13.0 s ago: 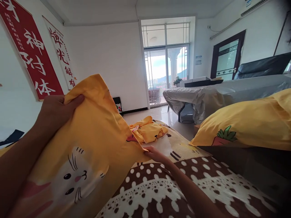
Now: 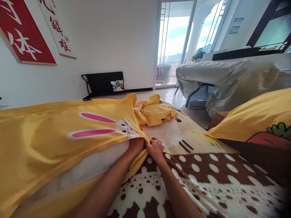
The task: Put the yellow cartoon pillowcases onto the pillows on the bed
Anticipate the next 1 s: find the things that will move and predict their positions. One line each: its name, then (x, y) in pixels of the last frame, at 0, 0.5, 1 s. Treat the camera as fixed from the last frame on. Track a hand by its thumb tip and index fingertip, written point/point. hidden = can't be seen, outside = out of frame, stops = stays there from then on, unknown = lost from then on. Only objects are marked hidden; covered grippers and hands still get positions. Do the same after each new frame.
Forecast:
pillow in yellow rabbit pillowcase: (64, 154) (60, 154) (51, 161)
right hand: (147, 144)/(146, 145) (143, 139)/(141, 144) (141, 149)/(141, 141)

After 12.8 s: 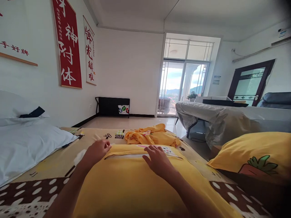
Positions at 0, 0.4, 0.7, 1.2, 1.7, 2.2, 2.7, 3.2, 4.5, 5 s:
pillow in yellow rabbit pillowcase: (139, 173) (140, 167) (140, 173) (139, 168) (142, 165) (142, 165) (142, 165) (141, 165) (140, 166) (139, 167)
left hand: (110, 146)/(109, 148) (108, 157)/(109, 159) (107, 157)/(105, 162) (106, 154)/(104, 159) (109, 155)/(108, 163) (110, 156)/(110, 165) (110, 157)/(109, 165) (113, 153)/(112, 160) (108, 159)/(111, 160) (105, 163)/(104, 167)
right hand: (145, 154)/(144, 152) (107, 157)/(109, 162) (109, 164)/(108, 167) (109, 162)/(105, 162) (109, 162)/(107, 163) (109, 165)/(106, 168) (111, 163)/(107, 168) (112, 161)/(108, 163) (116, 158)/(114, 164) (113, 160)/(111, 166)

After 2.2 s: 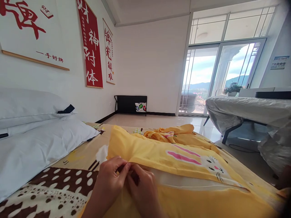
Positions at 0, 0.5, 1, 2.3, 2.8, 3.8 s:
pillow in yellow rabbit pillowcase: (173, 183) (174, 184) (172, 182) (169, 182) (167, 182) (164, 185)
left hand: (130, 164)/(130, 173) (130, 163)/(129, 174) (133, 159)/(133, 167) (128, 164)/(130, 166) (124, 168)/(123, 173) (136, 155)/(137, 162)
right hand: (129, 173)/(125, 176) (130, 170)/(127, 176) (133, 169)/(128, 171) (136, 164)/(134, 170) (133, 166)/(131, 173) (145, 166)/(142, 172)

